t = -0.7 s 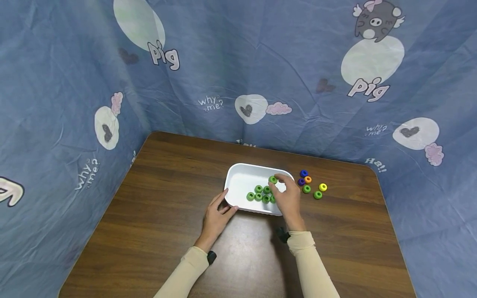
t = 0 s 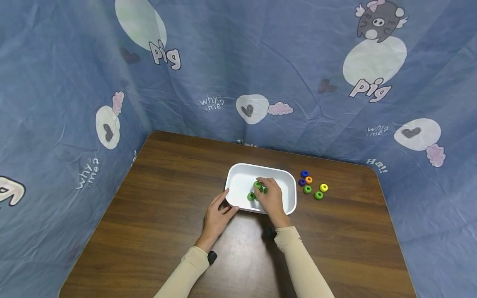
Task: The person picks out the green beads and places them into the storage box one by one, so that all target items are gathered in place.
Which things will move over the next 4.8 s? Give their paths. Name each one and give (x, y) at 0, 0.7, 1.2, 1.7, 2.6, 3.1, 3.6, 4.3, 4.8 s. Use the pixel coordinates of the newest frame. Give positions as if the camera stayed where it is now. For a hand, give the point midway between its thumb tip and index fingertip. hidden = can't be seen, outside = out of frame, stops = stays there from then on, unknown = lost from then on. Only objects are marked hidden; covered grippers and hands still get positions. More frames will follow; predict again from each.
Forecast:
right hand: (249, 183) (243, 184) (243, 185) (243, 186) (267, 178) (304, 184) (311, 193) stops

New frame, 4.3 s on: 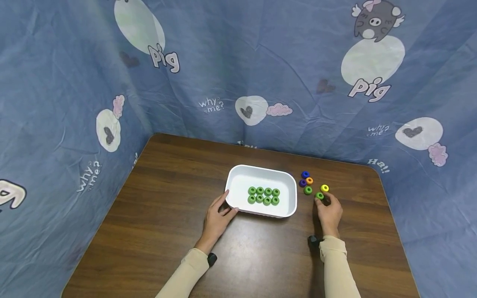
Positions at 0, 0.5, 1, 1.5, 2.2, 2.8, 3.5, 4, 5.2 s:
green bead: (319, 196) (319, 196) (318, 197) (317, 197) (316, 191) (303, 184) (283, 195) (277, 204) (275, 203)
right hand: (312, 195) (311, 194) (311, 195) (310, 195) (307, 190) (295, 183) (274, 194) (268, 204) (266, 205)

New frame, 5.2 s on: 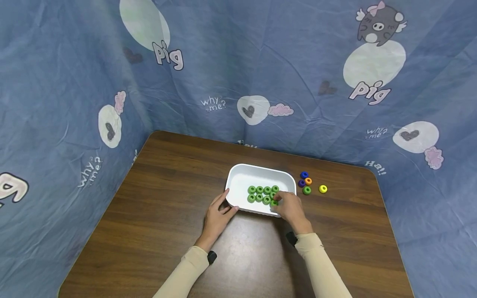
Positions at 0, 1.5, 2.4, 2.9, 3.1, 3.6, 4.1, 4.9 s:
green bead: (307, 190) (307, 190) (305, 190) (305, 191) (305, 191) (305, 190) (306, 190) (295, 174)
right hand: (266, 204) (302, 191) (298, 190) (298, 191) (297, 190) (297, 190) (298, 190) (287, 174)

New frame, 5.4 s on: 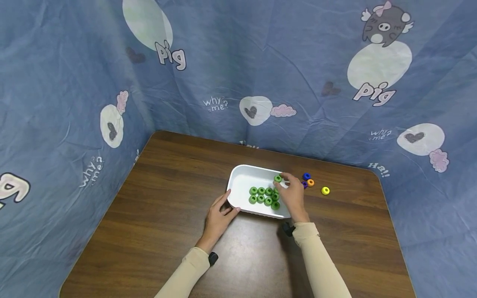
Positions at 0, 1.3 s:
green bead: (278, 179) (269, 184)
right hand: (269, 178) (261, 184)

